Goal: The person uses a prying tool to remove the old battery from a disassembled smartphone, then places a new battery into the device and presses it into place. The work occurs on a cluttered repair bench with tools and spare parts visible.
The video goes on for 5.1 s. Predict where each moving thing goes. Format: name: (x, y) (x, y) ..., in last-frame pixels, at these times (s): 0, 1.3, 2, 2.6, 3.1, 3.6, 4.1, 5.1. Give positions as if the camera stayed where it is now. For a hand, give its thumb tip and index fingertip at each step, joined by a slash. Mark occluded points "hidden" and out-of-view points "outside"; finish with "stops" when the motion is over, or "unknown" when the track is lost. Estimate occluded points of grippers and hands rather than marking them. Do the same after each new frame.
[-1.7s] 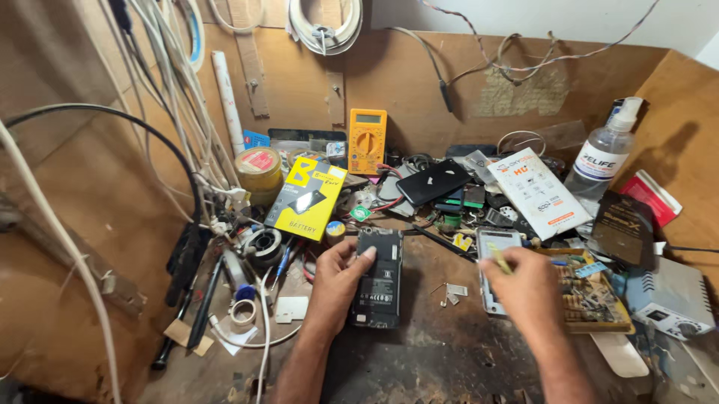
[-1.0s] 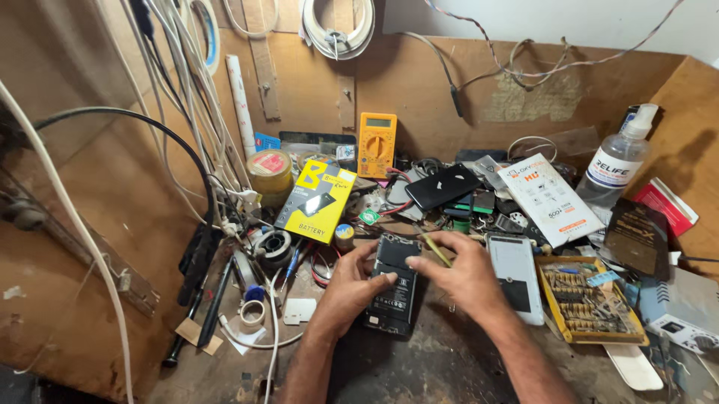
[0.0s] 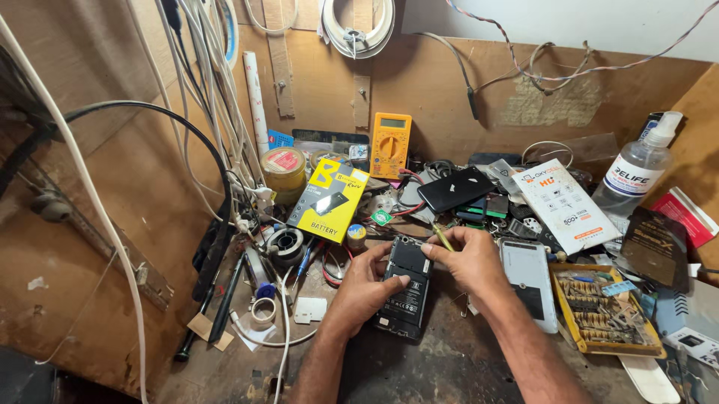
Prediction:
yellow-green screwdriver: (443, 238) (454, 240) (450, 242) (451, 240) (452, 244) (451, 241) (471, 232) (484, 241)
left hand: (406, 282)/(400, 245) (408, 281)/(404, 247) (409, 280)/(407, 247) (410, 279)/(409, 249) (412, 281)/(415, 254) stops
right hand: (424, 248)/(429, 243) (439, 250)/(437, 249) (431, 256)/(438, 257) (430, 254)/(439, 253) (432, 259)/(440, 257) (439, 244)/(443, 256) (461, 237)/(460, 241) (477, 244)/(473, 236)

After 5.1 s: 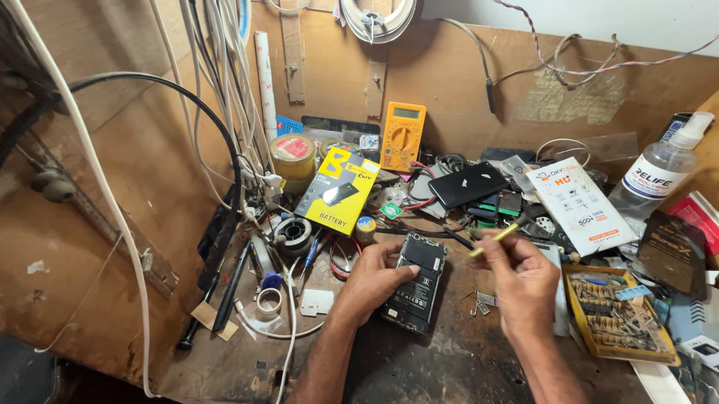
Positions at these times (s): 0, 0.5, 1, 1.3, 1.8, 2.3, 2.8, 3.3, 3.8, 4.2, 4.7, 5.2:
yellow-green screwdriver: (494, 239) (442, 230) (438, 232) (428, 232) (470, 226) (460, 251) (471, 234) (465, 234) (447, 240) (445, 241) (438, 233) (441, 232)
right hand: (487, 241)/(483, 233) (434, 236)/(470, 197) (428, 238)/(458, 202) (417, 243)/(441, 205) (463, 233)/(506, 198) (428, 263)/(447, 241) (459, 235)/(457, 227) (462, 232)/(464, 223) (448, 241)/(471, 208) (443, 242)/(467, 210) (425, 241)/(447, 201) (421, 244)/(453, 202)

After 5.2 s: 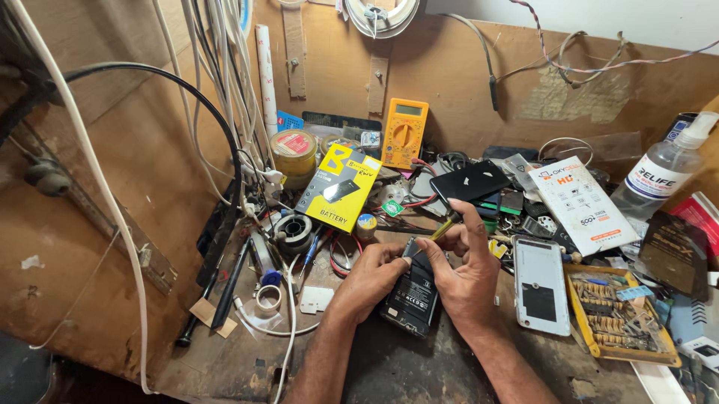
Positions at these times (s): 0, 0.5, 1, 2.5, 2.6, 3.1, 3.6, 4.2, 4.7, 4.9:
yellow-green screwdriver: (442, 230) (437, 231) (439, 230) (437, 229) (435, 231) (438, 228) (460, 226) (460, 254) stops
left hand: (408, 263)/(421, 257) (408, 264)/(421, 260) (408, 264)/(421, 261) (418, 276)/(425, 260) stops
right hand: (421, 242)/(454, 201) (419, 241)/(449, 202) (415, 241)/(451, 200) (430, 227)/(447, 192) (435, 231)/(451, 193) (429, 224)/(450, 188) (454, 231)/(491, 190) (438, 258)/(447, 247) (426, 276)/(440, 251) (427, 271)/(445, 243)

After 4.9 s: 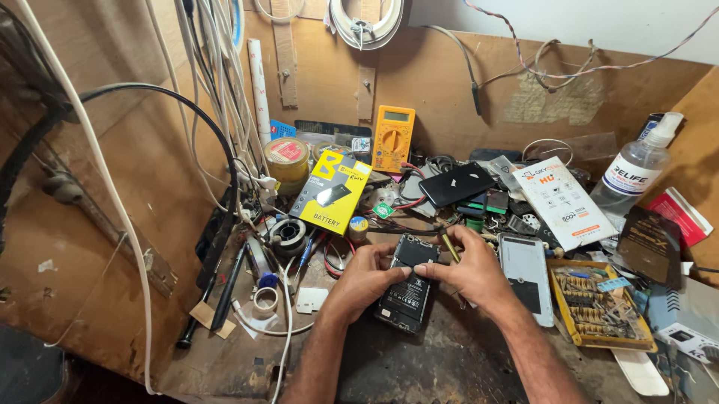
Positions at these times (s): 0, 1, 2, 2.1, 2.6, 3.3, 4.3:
opened smartphone body: (408, 283) (408, 285) (406, 287) (406, 287) (408, 286) (406, 282) (404, 267)
yellow-green screwdriver: (451, 248) (455, 237) (459, 239) (459, 239) (461, 240) (512, 244) (451, 248)
black motherboard cover plate: (416, 251) (419, 254) (417, 256) (418, 256) (420, 256) (464, 252) hidden
black phone battery: (406, 294) (406, 295) (404, 297) (404, 297) (405, 296) (405, 291) (405, 273)
left hand: (409, 274)/(414, 252) (411, 276)/(416, 253) (409, 277)/(414, 257) (409, 277)/(417, 257) (410, 276)/(415, 255) (405, 270)/(407, 247) (386, 246)/(401, 238)
right hand: (419, 271)/(436, 243) (436, 242)/(437, 246) (436, 244)/(436, 247) (437, 244)/(436, 247) (440, 244)/(438, 247) (486, 245)/(485, 247) (430, 250)/(428, 247)

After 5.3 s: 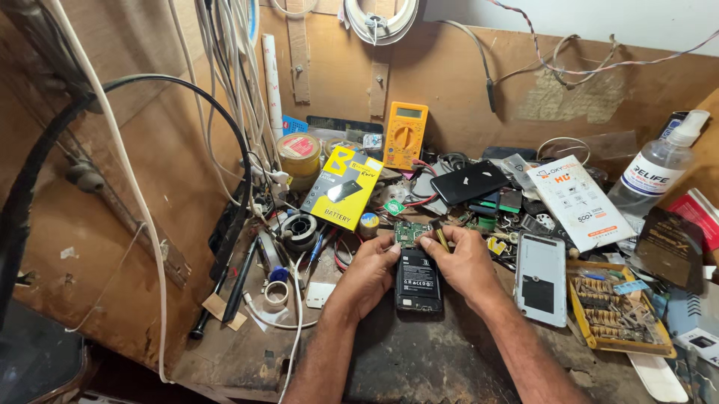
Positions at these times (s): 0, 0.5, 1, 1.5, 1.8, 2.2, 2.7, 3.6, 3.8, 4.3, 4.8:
yellow-green screwdriver: (443, 240) (441, 242) (443, 237) (490, 247) (553, 255) (504, 293) (503, 291) (513, 306) stops
black phone battery: (418, 275) (418, 275) (418, 274) (416, 268) (413, 261) (412, 271) (414, 269) (412, 264) (412, 264) (411, 263) (414, 252)
left hand: (403, 245)/(418, 237) (402, 244)/(418, 235) (401, 243)/(416, 236) (395, 240)/(411, 233) (394, 240)/(410, 233) (403, 256)/(411, 237) (400, 247)/(411, 235) (390, 229)/(415, 228) (393, 231)/(415, 228) (394, 232)/(413, 225) (390, 232)/(409, 221)
right hand: (422, 240)/(424, 241) (424, 244)/(427, 240) (421, 239)/(421, 241) (474, 252)/(468, 241) (549, 264)/(536, 262) (505, 305)/(510, 295) (501, 304)/(511, 293) (424, 291)/(431, 283) (425, 292)/(430, 284) (423, 294)/(431, 291) (432, 276)/(430, 255)

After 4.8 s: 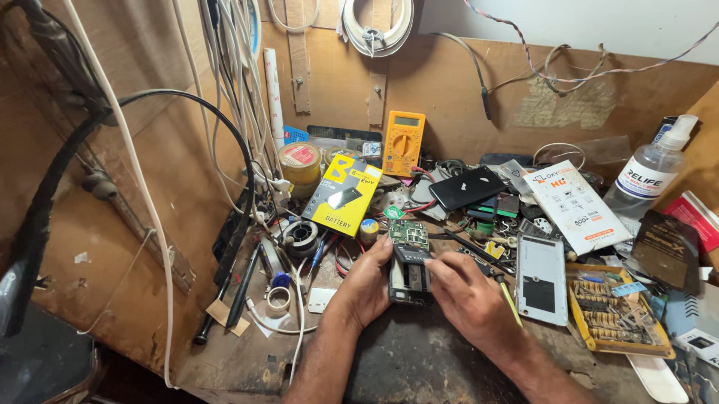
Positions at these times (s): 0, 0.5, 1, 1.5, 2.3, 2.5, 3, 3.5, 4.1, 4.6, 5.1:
opened smartphone body: (409, 263) (409, 263) (411, 266) (411, 269) (421, 280) stops
black phone battery: (413, 257) (415, 259) (536, 268) (534, 272) (536, 277) (536, 277) (536, 278) (533, 279) (533, 279) (533, 278) (537, 268)
yellow battery box: (343, 195) (343, 195) (343, 195) (343, 195) (343, 195) (343, 195) (343, 195) (343, 195) (343, 189) (360, 180) (440, 248)
left hand: (390, 238)/(408, 227) (388, 239)/(407, 232) (402, 255)/(418, 249) (400, 257)/(417, 253) (404, 267)/(394, 239) (405, 272)/(391, 240) (431, 280)/(390, 248) (438, 282)/(395, 244) (364, 208)/(318, 180) (379, 206)/(331, 164) (427, 291)/(412, 206)
right hand: (432, 281)/(429, 260) (437, 275)/(426, 256) (551, 288)/(554, 271) (549, 294)/(544, 273) (530, 299)/(532, 283) (528, 299)/(529, 284) (539, 300)/(540, 287) (540, 297)/(541, 286) (538, 297)/(540, 285) (537, 297)/(538, 287) (512, 283)/(512, 267)

